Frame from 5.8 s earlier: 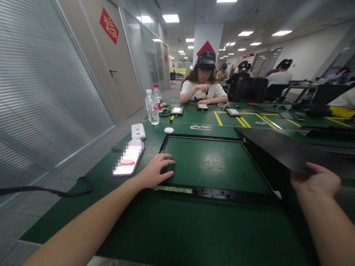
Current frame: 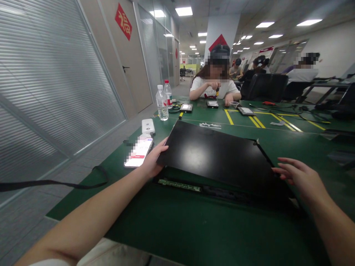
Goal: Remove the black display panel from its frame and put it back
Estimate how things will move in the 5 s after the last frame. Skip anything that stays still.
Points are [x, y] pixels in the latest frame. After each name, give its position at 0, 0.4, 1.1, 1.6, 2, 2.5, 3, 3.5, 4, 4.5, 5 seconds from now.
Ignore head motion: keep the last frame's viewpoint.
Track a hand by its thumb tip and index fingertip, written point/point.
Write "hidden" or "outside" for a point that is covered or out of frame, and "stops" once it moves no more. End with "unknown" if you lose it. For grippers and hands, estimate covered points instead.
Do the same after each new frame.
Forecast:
left hand: [170, 147]/[174, 135] [171, 148]/[174, 136] [172, 148]/[175, 138] [172, 149]/[175, 140] [171, 150]/[173, 142] [172, 150]/[174, 141] [172, 150]/[175, 138] [172, 149]/[175, 137] [172, 149]/[176, 138] [174, 152]/[176, 144] [176, 161]/[175, 152]
right hand: [277, 165]/[276, 161] [277, 165]/[276, 162] [277, 164]/[275, 164] [275, 166]/[274, 167] [274, 166]/[274, 168] stops

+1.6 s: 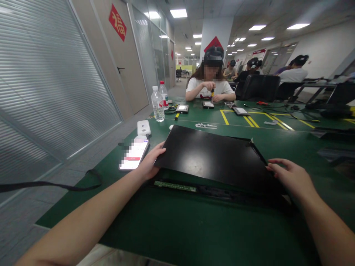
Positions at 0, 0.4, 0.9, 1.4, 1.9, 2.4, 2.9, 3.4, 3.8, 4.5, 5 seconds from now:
left hand: [168, 150]/[171, 141] [167, 151]/[169, 143] [167, 151]/[170, 142] [167, 151]/[171, 139] [168, 150]/[171, 138] [168, 150]/[172, 139] [170, 154]/[172, 145] [172, 162]/[171, 153] stops

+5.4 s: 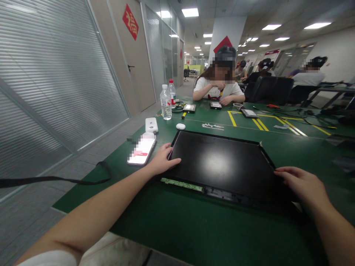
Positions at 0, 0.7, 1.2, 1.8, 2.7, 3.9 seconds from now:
left hand: [180, 160]/[176, 152] [179, 161]/[176, 152] [180, 163]/[177, 152] [177, 172]/[182, 155] [177, 165]/[182, 158] [171, 148]/[173, 142]

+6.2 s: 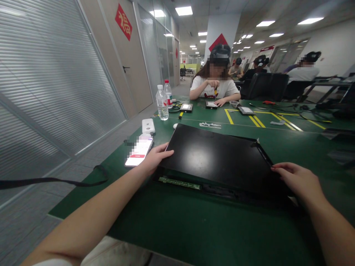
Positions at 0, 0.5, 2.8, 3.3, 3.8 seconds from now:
black display panel: [218, 157] [218, 155] [289, 149] [303, 151] [315, 154]
left hand: [176, 152]/[177, 144] [176, 150]/[176, 141] [176, 158]/[178, 148] [178, 163]/[180, 155] [177, 163]/[180, 156]
right hand: [275, 167]/[274, 170] [274, 168]/[274, 170] [331, 160]/[325, 152] unknown

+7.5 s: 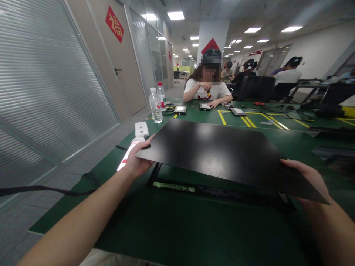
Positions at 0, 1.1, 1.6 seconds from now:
black display panel: [219, 151] [207, 152] [211, 158]
left hand: [150, 143]/[158, 134] [160, 149]/[166, 136] [165, 153]/[170, 140]

